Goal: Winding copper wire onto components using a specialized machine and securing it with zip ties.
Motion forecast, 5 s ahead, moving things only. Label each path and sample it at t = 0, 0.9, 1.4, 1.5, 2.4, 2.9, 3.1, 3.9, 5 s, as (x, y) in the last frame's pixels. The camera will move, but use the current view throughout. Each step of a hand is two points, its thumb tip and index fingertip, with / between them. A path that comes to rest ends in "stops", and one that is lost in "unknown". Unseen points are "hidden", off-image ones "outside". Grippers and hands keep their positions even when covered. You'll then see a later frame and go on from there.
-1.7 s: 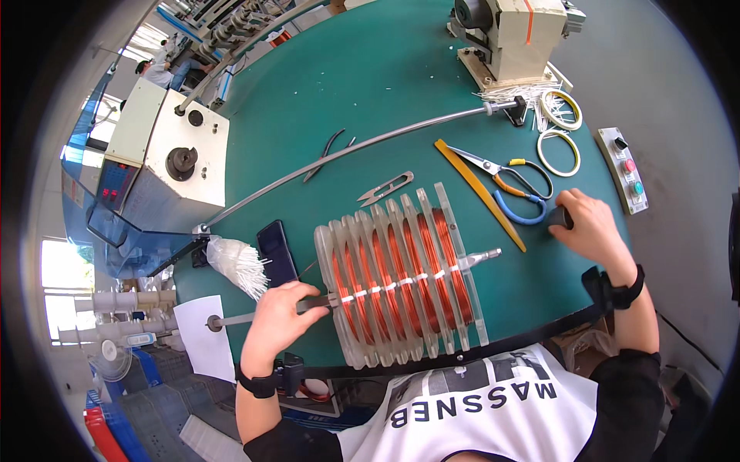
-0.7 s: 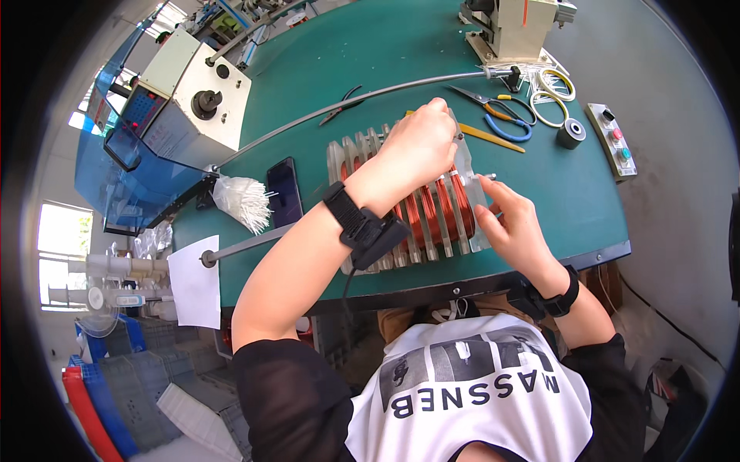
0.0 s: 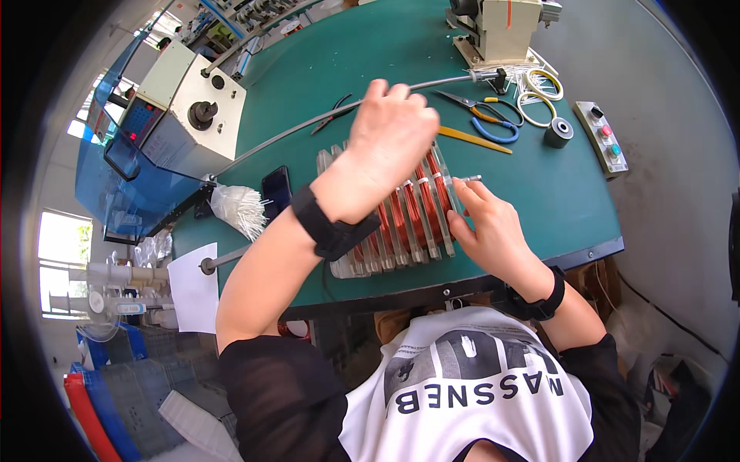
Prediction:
square metal shaft: (237, 254) (306, 231) (300, 236) (282, 245) stops
clear plastic divider plate: (452, 191) (540, 193) (540, 193) (540, 193) (540, 193) (540, 193) (558, 201) hidden hidden
clear plastic divider plate: (438, 214) (431, 189) (447, 150) (456, 147) (505, 219) (495, 227) (543, 224) hidden hidden
clear plastic divider plate: (424, 219) (424, 219) (434, 149) (445, 148) (426, 144) (423, 143) (418, 143) (533, 194) hidden
clear plastic divider plate: (410, 225) (410, 225) (421, 153) (427, 152) (410, 139) (410, 139) (410, 139) (429, 189) (533, 188)
clear plastic divider plate: (397, 233) (397, 233) (409, 156) (411, 156) (397, 144) (397, 144) (397, 144) (397, 144) (430, 182)
clear plastic divider plate: (385, 240) (385, 240) (394, 156) (395, 156) (380, 150) (380, 150) (380, 150) (380, 150) (390, 154)
clear plastic divider plate: (372, 252) (372, 252) (379, 155) (378, 156) (371, 155) stops
clear plastic divider plate: (358, 260) (358, 260) (350, 154) (349, 155) (358, 191) stops
clear plastic end plate: (340, 266) (340, 266) (336, 168) (332, 166) (346, 203) stops
copper wire coil: (431, 208) (431, 208) (444, 160) (456, 163) (476, 191) (476, 191) (476, 191) (476, 191) hidden
copper wire coil: (416, 214) (416, 214) (430, 161) (438, 164) hidden hidden hidden (463, 173) hidden
copper wire coil: (402, 219) (402, 219) (411, 165) (414, 165) hidden hidden hidden (407, 156) (404, 191)
copper wire coil: (390, 229) (390, 229) (397, 168) (399, 167) (387, 162) stops
copper wire coil: (378, 240) (378, 240) (379, 168) stops
left hand: (436, 146)/(434, 142) (298, 216)/(299, 233) (273, 224)/(277, 242) (254, 232)/(261, 249) (443, 194)/(445, 180) (446, 199)/(444, 189) (444, 198)/(442, 188) (426, 204)/(422, 189) (401, 207)/(390, 185)
right hand: (458, 214)/(460, 186) (461, 237)/(452, 199) (350, 261)/(353, 236) (341, 255)/(341, 228) (578, 214)/(579, 186) (518, 245)/(526, 218) (574, 233)/(576, 208) (555, 213)/(559, 190) (447, 216)/(451, 177)

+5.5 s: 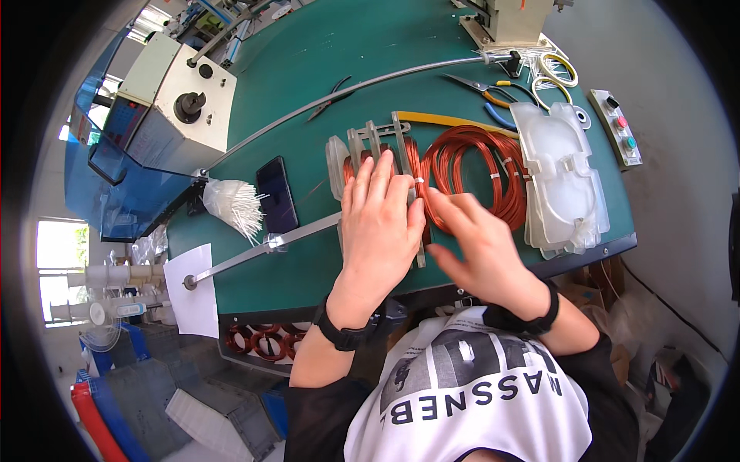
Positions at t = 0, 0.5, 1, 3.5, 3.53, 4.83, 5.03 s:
clear plastic divider plate: (407, 173) (465, 178) (558, 175) hidden hidden hidden hidden
clear plastic divider plate: (375, 141) (374, 161) (375, 163) hidden hidden hidden hidden
clear plastic divider plate: (356, 148) (356, 148) (356, 148) (563, 161) (562, 161) (531, 221) (455, 220)
copper wire coil: (488, 182) (488, 182) (488, 182) (476, 179) (475, 179) (436, 102) (436, 102)
copper wire coil: (417, 185) (440, 189) (440, 189) hidden hidden hidden hidden
copper wire coil: (386, 151) (389, 195) (394, 201) hidden hidden hidden hidden
copper wire coil: (348, 169) hidden hidden (439, 172) (441, 178) (334, 136) (334, 136)
left hand: (411, 203)/(404, 182) (389, 207)/(378, 193) (390, 209)/(384, 197) (500, 231)/(480, 200) (501, 229)/(484, 202) (533, 296)/(520, 209) (464, 279)/(447, 216)
right hand: (459, 238)/(447, 193) (513, 190)/(510, 158) (418, 255)/(404, 198) (633, 178)/(623, 163) (631, 175)/(620, 163) (581, 257)/(556, 272) (588, 261)/(557, 244)

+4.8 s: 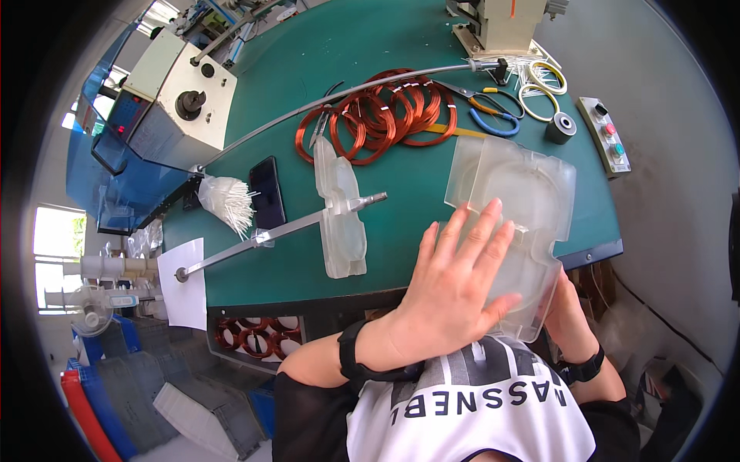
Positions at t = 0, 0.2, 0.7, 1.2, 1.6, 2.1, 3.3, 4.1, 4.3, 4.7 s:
square metal shaft: (266, 237) (266, 237) (266, 237) (271, 248) (313, 243) (350, 233) (364, 190) (334, 20) stops
black cylindrical collar: (561, 128) (561, 128) (561, 128) (561, 128) (561, 128) (561, 128) (525, 157) (483, 42) (472, 21) outside
clear plastic divider plate: hidden (528, 236) (504, 191) (506, 186) (468, 196) (484, 189) hidden hidden hidden hidden
clear plastic divider plate: hidden hidden (488, 192) (490, 192) (449, 201) (468, 194) hidden hidden hidden hidden
clear plastic divider plate: hidden hidden (474, 193) (476, 194) (433, 204) (453, 199) hidden hidden hidden hidden
clear plastic divider plate: hidden hidden (460, 189) (462, 198) (419, 208) (438, 203) hidden hidden hidden hidden
clear plastic divider plate: hidden hidden (447, 184) (449, 201) (404, 211) (423, 207) hidden hidden hidden hidden
clear plastic divider plate: hidden hidden (426, 181) (421, 200) (379, 206) (400, 202) hidden hidden hidden hidden
clear plastic divider plate: hidden hidden (419, 180) (422, 207) (374, 219) (393, 215) hidden hidden hidden hidden
clear plastic divider plate: (509, 225) (431, 221) (400, 192) (404, 208) (356, 222) (377, 219) hidden hidden hidden hidden
clear plastic end plate: (340, 209) (340, 209) (340, 209) (360, 226) (338, 239) (361, 230) (394, 188) (352, 17) (345, 12) (345, 12)
left hand: (506, 299)/(492, 212) (435, 277)/(423, 217) (460, 298)/(460, 220) (249, 232)/(261, 245) (289, 225)/(301, 243) (339, 215)/(337, 236) (333, 210)/(301, 204) (292, 48)/(286, 42) (310, 62)/(301, 43) (414, 159)/(400, 132)
right hand: (563, 264)/(537, 278) (565, 266)/(536, 250) (479, 262)/(499, 189) (511, 208)/(500, 175) (482, 236)/(472, 187) (494, 213)/(487, 185) (516, 188)/(506, 167) (478, 5)/outside (466, 8)/outside (429, 132)/(435, 106)

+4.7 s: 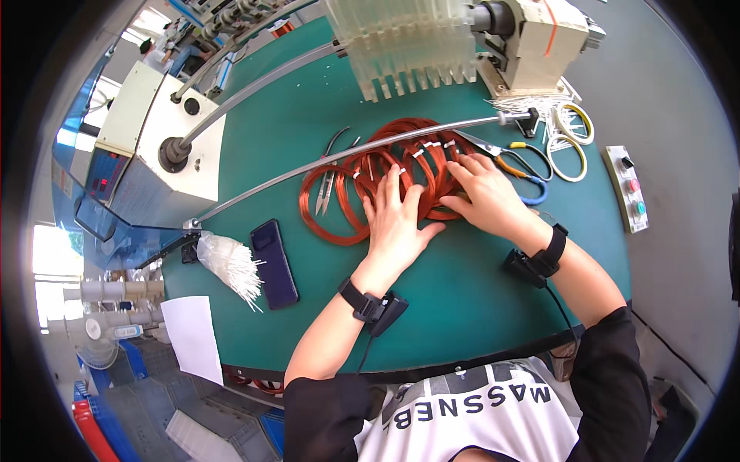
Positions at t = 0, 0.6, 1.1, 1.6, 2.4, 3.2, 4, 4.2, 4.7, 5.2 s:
white tape roll with yellow core: (567, 157) (572, 158) (540, 169) (451, 177) (403, 200) (392, 162) (394, 131) (393, 119) (473, 71) (535, 94)
copper wire coil: (445, 167) (446, 227) stops
copper wire coil: (372, 194) (363, 253) stops
copper wire coil: (338, 203) (330, 249) stops
left hand: (434, 224)/(419, 195) (319, 388)/(305, 322) (358, 193)/(343, 179) (389, 176)/(381, 152) (334, 32)/(330, 34) (350, 6)/(343, 3) (364, 50)/(338, 11) (360, 47)/(339, 11) (357, 47)/(340, 17) (352, 54)/(306, 40)
right hand: (452, 196)/(458, 162) (590, 150)/(595, 151) (574, 182)/(566, 171) (456, 214)/(457, 210) (425, 220)/(424, 228) (411, 180)/(406, 193) (411, 121)/(408, 134) (409, 117)/(404, 128) (500, 61)/(498, 60) (542, 96)/(540, 98)

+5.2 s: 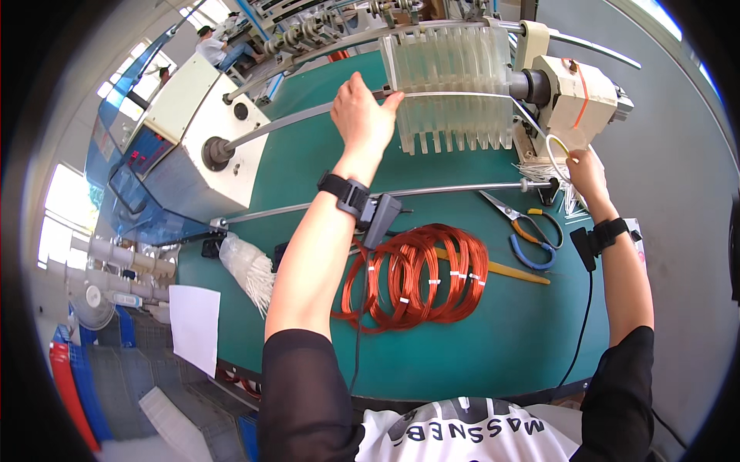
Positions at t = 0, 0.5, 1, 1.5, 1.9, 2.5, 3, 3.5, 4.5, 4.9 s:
white tape roll with yellow core: (561, 159) (521, 156) (519, 186) (512, 212) (507, 223) stops
left hand: (400, 98)/(360, 75) (509, 154)/(508, 157) (509, 149)/(515, 154) (503, 170)/(509, 174) (485, 221)/(479, 208) (236, 315)/(230, 297) outside (185, 410)/(197, 413) (491, 20)/(488, 23) (506, 40)/(504, 40)
right hand: (567, 161)/(565, 163) (544, 147)/(540, 137) (509, 136)/(521, 105) (508, 146)/(522, 105) (526, 184)/(541, 145) (670, 148)/(662, 131) (587, 305)/(577, 295) (558, 134)/(544, 125) (503, 2)/(493, 13) (502, 23)/(498, 30)

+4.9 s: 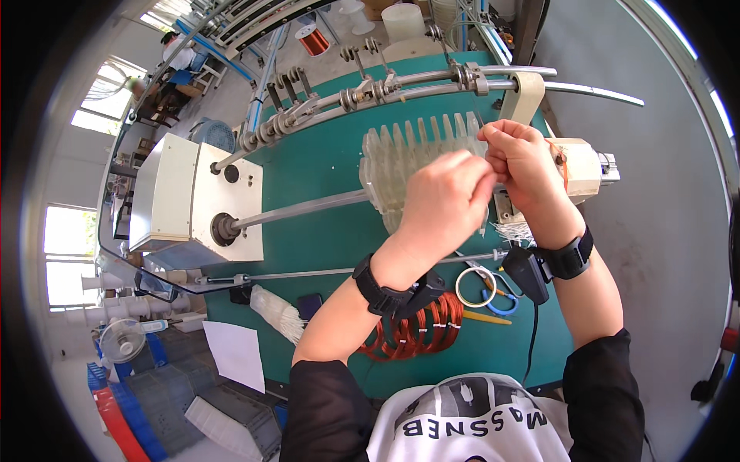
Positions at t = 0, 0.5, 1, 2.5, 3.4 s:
flat yellow stick: (481, 316) (481, 316) (481, 316) (514, 17) outside
blue transparent safety guard: (139, 277) (139, 277) (139, 277) (139, 277) (158, 280)
clear plastic end plate: (371, 182) (366, 163) (377, 188) stops
thin copper feed wire: (483, 144) (475, 163) (506, 196) hidden hidden
left hand: (483, 177)/(481, 175) (446, 158)/(428, 143) (449, 247)/(448, 240) (234, 305)/(231, 298) (157, 322)/(167, 310)
right hand: (485, 130)/(480, 137) (485, 182)/(489, 190) (515, 201)/(521, 211) (604, 19)/(585, 15) outside

